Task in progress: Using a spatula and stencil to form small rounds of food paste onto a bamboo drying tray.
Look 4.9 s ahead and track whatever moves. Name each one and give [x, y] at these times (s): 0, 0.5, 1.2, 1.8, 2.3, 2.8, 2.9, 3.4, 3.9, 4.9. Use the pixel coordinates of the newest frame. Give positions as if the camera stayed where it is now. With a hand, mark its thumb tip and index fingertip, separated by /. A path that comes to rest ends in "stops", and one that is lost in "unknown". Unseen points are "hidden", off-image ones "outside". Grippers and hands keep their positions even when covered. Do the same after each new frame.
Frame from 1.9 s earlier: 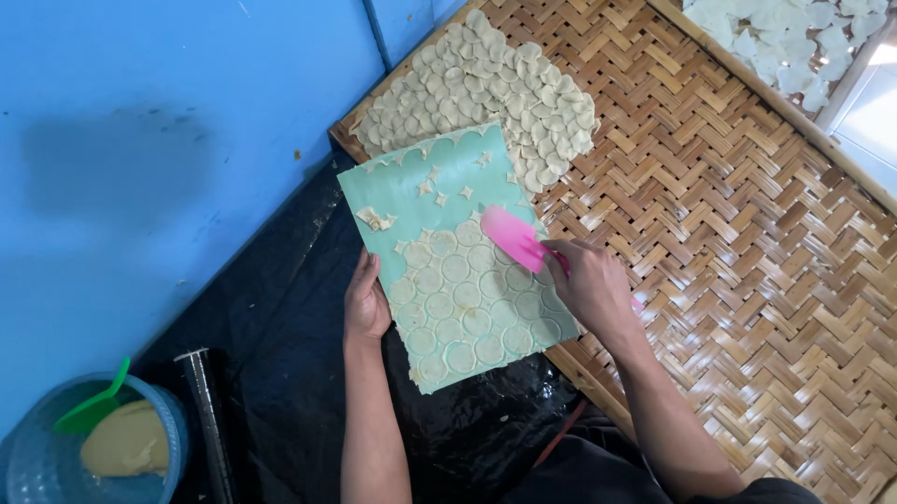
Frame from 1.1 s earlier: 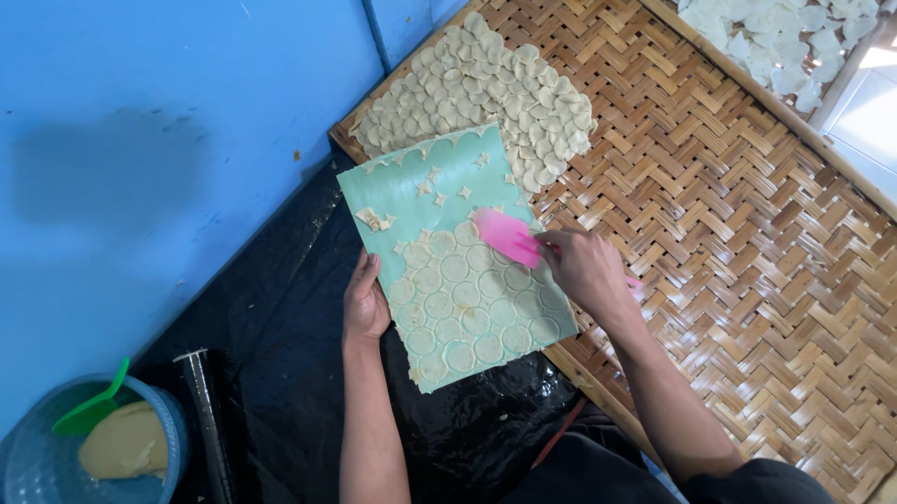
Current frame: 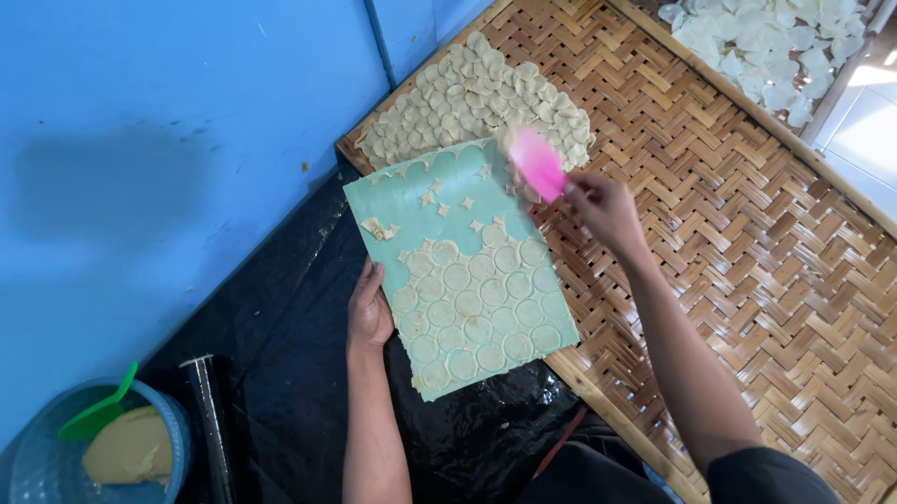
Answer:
pink spatula: [545, 175] [550, 75] [547, 59] [519, 204] [505, 261] [495, 261] [495, 262] [498, 254] [551, 117] [545, 56]
small paste round: [510, 137] [514, 54] hidden hidden hidden hidden hidden hidden hidden hidden
small paste round: hidden hidden hidden hidden [445, 254] [449, 250] [448, 250] [452, 231] [515, 84] hidden
right hand: [568, 188]/[564, 183] [574, 81]/[572, 70] [570, 66]/[559, 56] [549, 217]/[545, 201] [525, 263]/[526, 255] [520, 264]/[519, 255] [520, 265]/[517, 255] [521, 260]/[517, 266] [573, 127]/[574, 120] [564, 69]/[559, 56]

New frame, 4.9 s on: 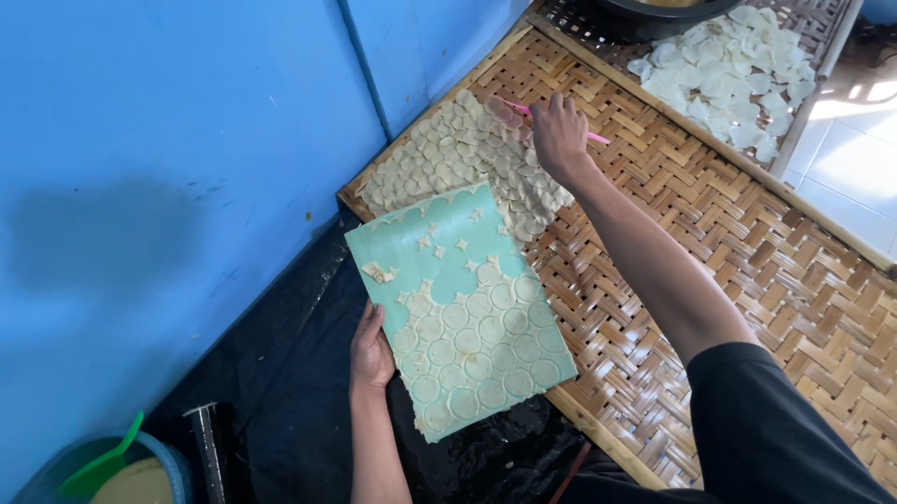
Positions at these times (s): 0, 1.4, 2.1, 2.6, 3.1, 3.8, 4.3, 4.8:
pink spatula: [523, 109] [485, 310] [470, 293] [483, 281] [497, 309] [493, 318] [487, 308] [469, 305]
right hand: [541, 121]/[536, 109] [511, 325]/[503, 305] [505, 314]/[485, 290] [508, 300]/[501, 277] [522, 325]/[517, 303] [518, 331]/[513, 311] [514, 325]/[508, 303] [495, 319]/[484, 298]

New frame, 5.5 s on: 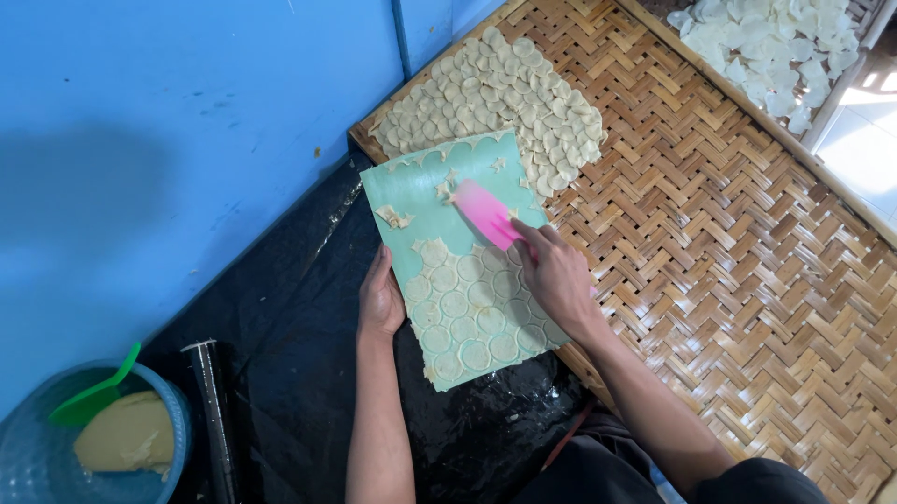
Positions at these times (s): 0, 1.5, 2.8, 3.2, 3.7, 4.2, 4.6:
pink spatula: [496, 224] [486, 272] [562, 112] [543, 54] [549, 35] [566, 185] [603, 262]
small paste round: hidden [434, 257] [530, 78] [508, 34] hidden hidden hidden
right hand: [518, 243]/[512, 223] [505, 280]/[506, 267] [585, 127]/[587, 115] [560, 58]/[560, 46] [570, 41]/[560, 32] [597, 202]/[593, 185] [630, 276]/[625, 261]

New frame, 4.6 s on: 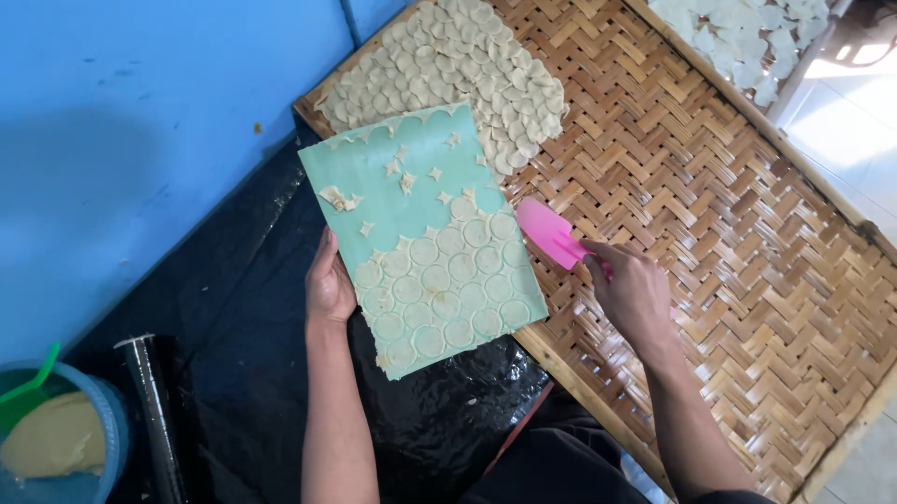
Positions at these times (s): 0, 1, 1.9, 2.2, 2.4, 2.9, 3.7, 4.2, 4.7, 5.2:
mint green plastic sheet: [425, 238] [423, 240] [426, 245] [428, 244] [427, 246] [427, 249] [412, 236] [404, 225] stops
pink spatula: [561, 244] [548, 249] [517, 204] [517, 122] [516, 28] [492, 6] [514, 140] [495, 215] [476, 190] [461, 168]
small paste round: [503, 227] [505, 228] [472, 170] [480, 83] outside outside hidden hidden hidden hidden
left hand: [331, 231]/[346, 211] [328, 234]/[340, 212] [332, 236]/[345, 213] [332, 236]/[344, 213] [330, 234]/[343, 210] [328, 238]/[341, 217] [317, 237]/[329, 217] [308, 238]/[319, 213] stops
right hand: [587, 258]/[583, 242] [580, 260]/[573, 248] [550, 225]/[533, 220] [541, 142]/[535, 130] [536, 45]/[536, 36] [511, 20]/[509, 4] [542, 167]/[540, 150] [522, 229]/[519, 209] [503, 204]/[491, 187] [487, 186]/[482, 163]

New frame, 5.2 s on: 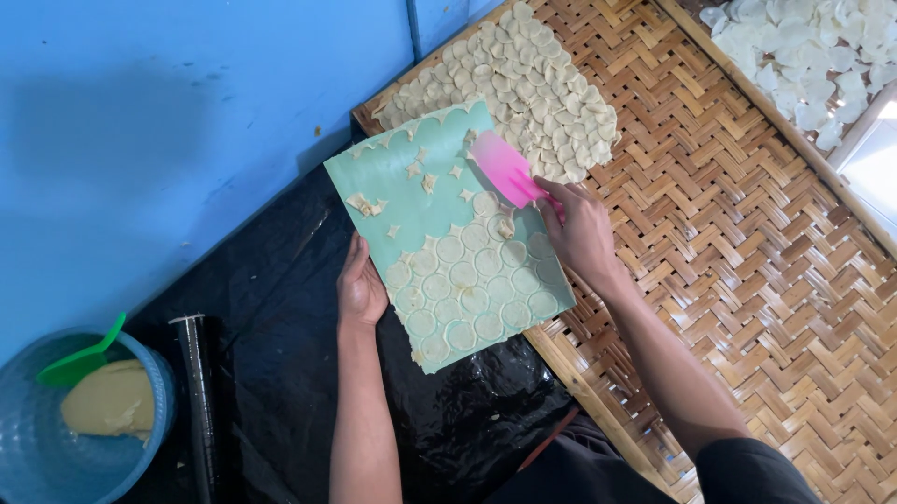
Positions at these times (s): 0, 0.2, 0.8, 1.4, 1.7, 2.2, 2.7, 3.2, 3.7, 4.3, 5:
pink spatula: [517, 182] [506, 188] [545, 224] [538, 224] [532, 220] [513, 203] [440, 237] [437, 240] [447, 223] [435, 246] [490, 193]
small paste round: hidden hidden [488, 205] [486, 207] [486, 203] [474, 174] [392, 215] [393, 219] [405, 192] [387, 220] [453, 156]
left hand: [361, 238]/[370, 217] [362, 238]/[370, 216] [363, 239]/[373, 216] [363, 238]/[374, 217] [362, 237]/[373, 216] [362, 237]/[373, 214] [382, 246]/[373, 215] [386, 244]/[385, 241] [381, 246]/[387, 238] [391, 247]/[394, 238] [368, 240]/[392, 234]
right hand: [541, 202]/[539, 179] [534, 205]/[530, 185] [566, 235]/[565, 220] [560, 233]/[558, 218] [553, 228]/[554, 215] [538, 220]/[535, 213] [467, 250]/[460, 235] [467, 254]/[461, 238] [473, 240]/[469, 225] [464, 259]/[456, 245] [513, 213]/[509, 197]

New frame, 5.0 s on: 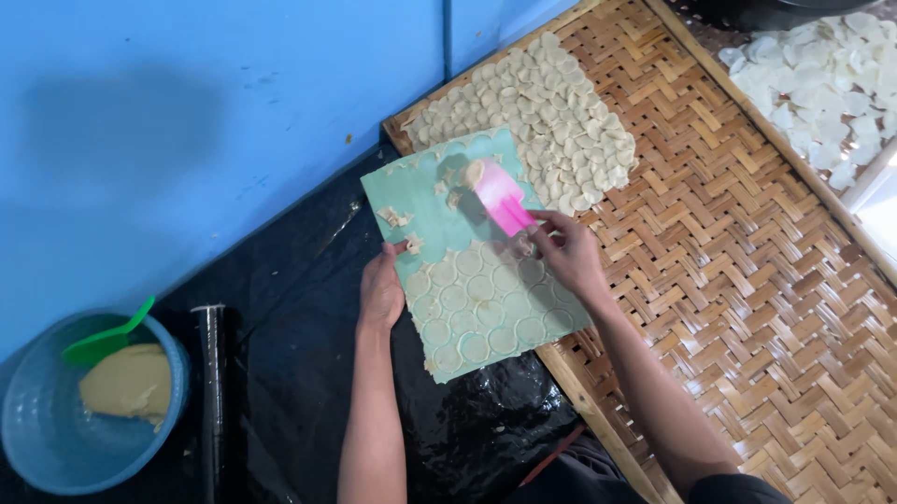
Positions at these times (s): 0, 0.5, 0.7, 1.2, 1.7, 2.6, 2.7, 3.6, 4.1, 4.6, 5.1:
pink spatula: [509, 210] [596, 72] [587, 54] [593, 46] [593, 49] [505, 264] [481, 275] [480, 239] [466, 295] [458, 293] [461, 285]
small paste round: [475, 172] [575, 38] [565, 22] [568, 20] hidden hidden hidden hidden hidden hidden hidden
small paste round: hidden hidden hidden hidden hidden hidden hidden [413, 284] [414, 285] [410, 281] [410, 266]
left hand: [388, 248]/[411, 244] [408, 249]/[411, 242] [402, 246]/[411, 243] [403, 249]/[411, 246] [403, 252]/[411, 248] [389, 249]/[399, 225] [384, 246]/[396, 223] [382, 250]/[396, 228] stops
right hand: [530, 230]/[526, 214] [613, 89]/[617, 74] [606, 70]/[605, 58] [611, 59]/[606, 41] [616, 62]/[604, 43] [537, 278]/[529, 255] [513, 296]/[501, 269] [505, 262]/[495, 238] [493, 309]/[484, 284] [489, 305]/[472, 281] [489, 300]/[475, 285]

